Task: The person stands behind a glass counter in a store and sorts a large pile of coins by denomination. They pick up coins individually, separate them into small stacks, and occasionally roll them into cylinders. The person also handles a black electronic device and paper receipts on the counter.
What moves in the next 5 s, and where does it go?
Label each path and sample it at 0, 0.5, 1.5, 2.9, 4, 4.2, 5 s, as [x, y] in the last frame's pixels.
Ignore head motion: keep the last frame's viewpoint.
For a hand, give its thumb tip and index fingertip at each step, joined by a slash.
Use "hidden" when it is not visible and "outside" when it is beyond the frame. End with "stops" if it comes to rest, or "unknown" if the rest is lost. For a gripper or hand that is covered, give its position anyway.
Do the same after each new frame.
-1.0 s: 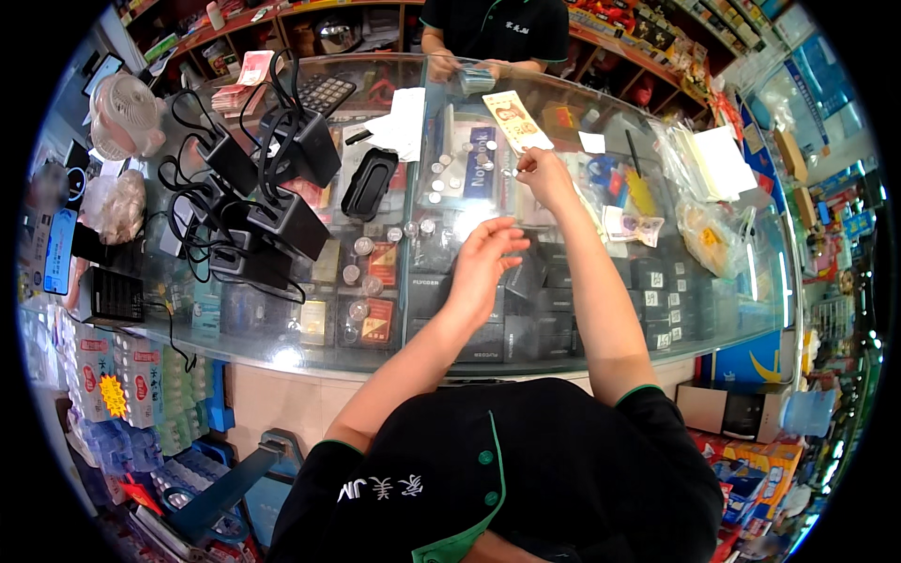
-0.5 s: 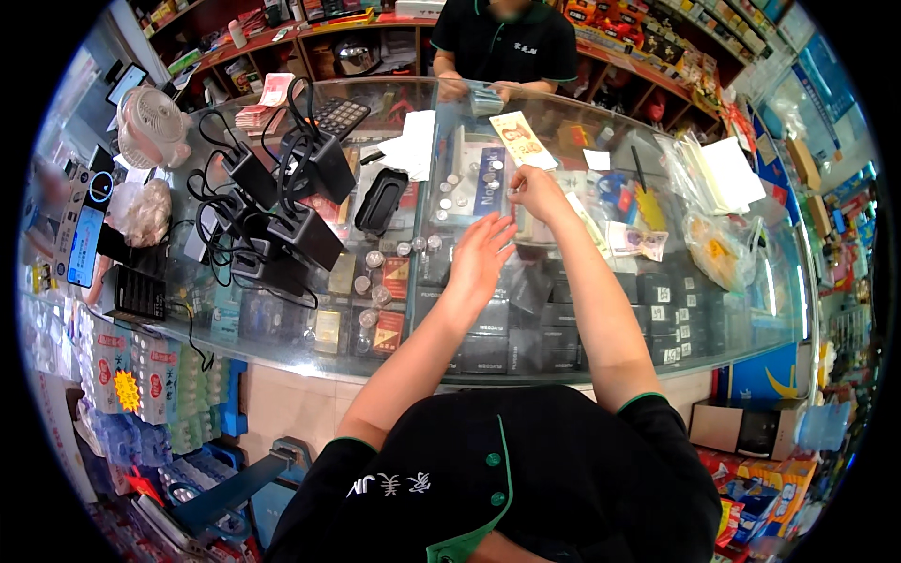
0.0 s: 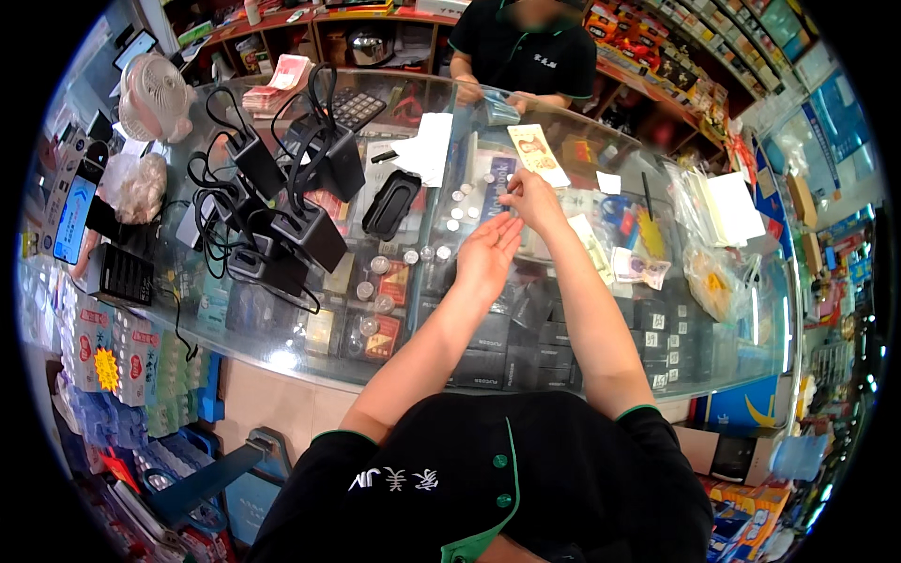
right hand: [503, 201]/[512, 192] [487, 201]/[492, 190] [509, 199]/[513, 190] [463, 207]/[466, 193] [509, 236]/[509, 224] [498, 218]/[495, 205] [513, 255]/[508, 241]

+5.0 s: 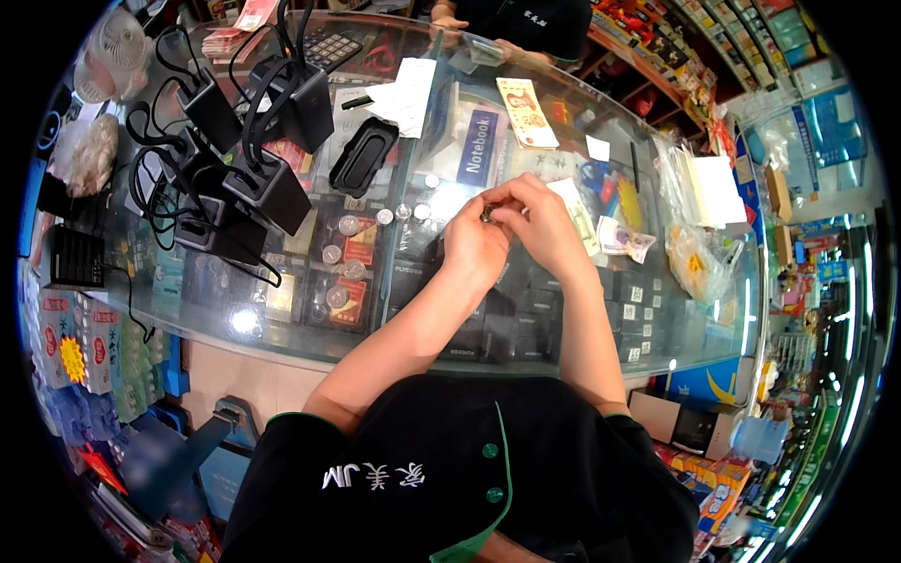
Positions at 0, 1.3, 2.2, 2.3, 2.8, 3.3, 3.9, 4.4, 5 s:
small stack of silver coins: [489, 214] [527, 199] [506, 172] [504, 174] [486, 189] [452, 208] [440, 210] [443, 214] hidden
left hand: [478, 196]/[502, 190] [494, 196]/[509, 196] [516, 282]/[515, 270] [509, 273]/[508, 259] [506, 273]/[508, 263] [514, 279]/[516, 273] [526, 295]/[529, 292] [528, 299]/[532, 294] [502, 282]/[509, 278]
right hand: [501, 219]/[497, 203] [525, 214]/[517, 195] [503, 183]/[502, 171] [499, 186]/[497, 173] [487, 200]/[483, 185] [453, 223]/[449, 202] [442, 226]/[441, 202] [466, 195]/[465, 175] [479, 186]/[486, 181]

